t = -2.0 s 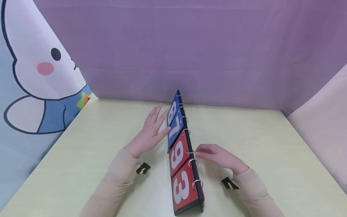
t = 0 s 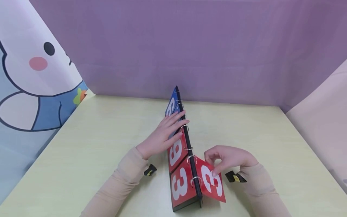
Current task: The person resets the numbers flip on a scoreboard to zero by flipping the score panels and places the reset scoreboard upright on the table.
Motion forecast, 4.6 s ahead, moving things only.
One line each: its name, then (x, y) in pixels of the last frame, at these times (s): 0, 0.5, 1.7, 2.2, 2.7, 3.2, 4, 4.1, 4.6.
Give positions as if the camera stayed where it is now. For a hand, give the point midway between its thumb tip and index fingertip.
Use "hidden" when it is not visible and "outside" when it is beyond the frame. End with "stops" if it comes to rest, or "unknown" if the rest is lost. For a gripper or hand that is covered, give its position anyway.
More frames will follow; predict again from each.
red 3/4 number card: (210, 180) (218, 173) (232, 158) (207, 154) (166, 164) (161, 179) (179, 185) (178, 185) (183, 184)
right hand: (210, 172) (223, 164) (247, 150) (205, 172) (186, 185) (178, 194) (180, 199) (180, 199) (201, 168)

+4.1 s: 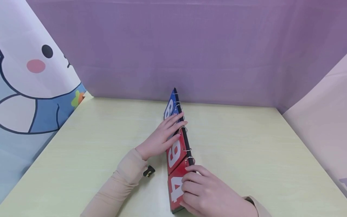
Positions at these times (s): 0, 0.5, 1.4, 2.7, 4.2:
right hand: (178, 201) (199, 169) (194, 167) (197, 172) (208, 168)

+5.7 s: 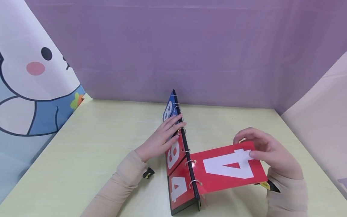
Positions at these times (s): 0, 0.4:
right hand: (241, 147) (249, 151)

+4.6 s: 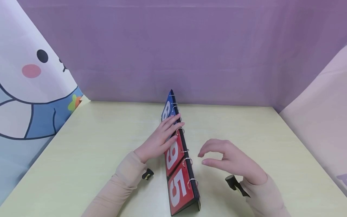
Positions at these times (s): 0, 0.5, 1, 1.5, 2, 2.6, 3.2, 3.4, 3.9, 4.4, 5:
red 5/6 number card: hidden hidden hidden hidden (198, 182) (201, 183) (203, 181) (206, 176) (217, 173) (223, 170) (228, 166)
right hand: (200, 160) (193, 168) (190, 169) (190, 176) (199, 180) (198, 183) (202, 179) (207, 171) (222, 160) (231, 153) (249, 153)

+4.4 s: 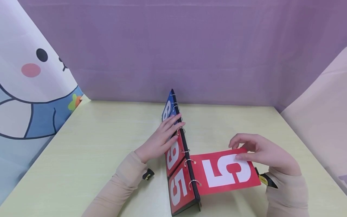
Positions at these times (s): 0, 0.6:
right hand: (233, 154) (251, 154)

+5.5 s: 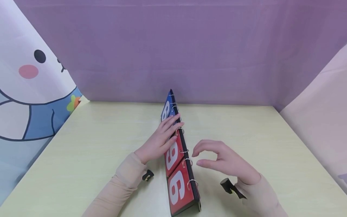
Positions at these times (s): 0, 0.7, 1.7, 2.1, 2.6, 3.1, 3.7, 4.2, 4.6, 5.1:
red 6 number card: hidden hidden (199, 186) (204, 183) (204, 178) (205, 175) (218, 175) (226, 171) (229, 165) (229, 163)
right hand: (194, 161) (192, 168) (192, 177) (198, 176) (202, 172) (206, 165) (219, 159) (235, 151) (248, 145) (252, 152)

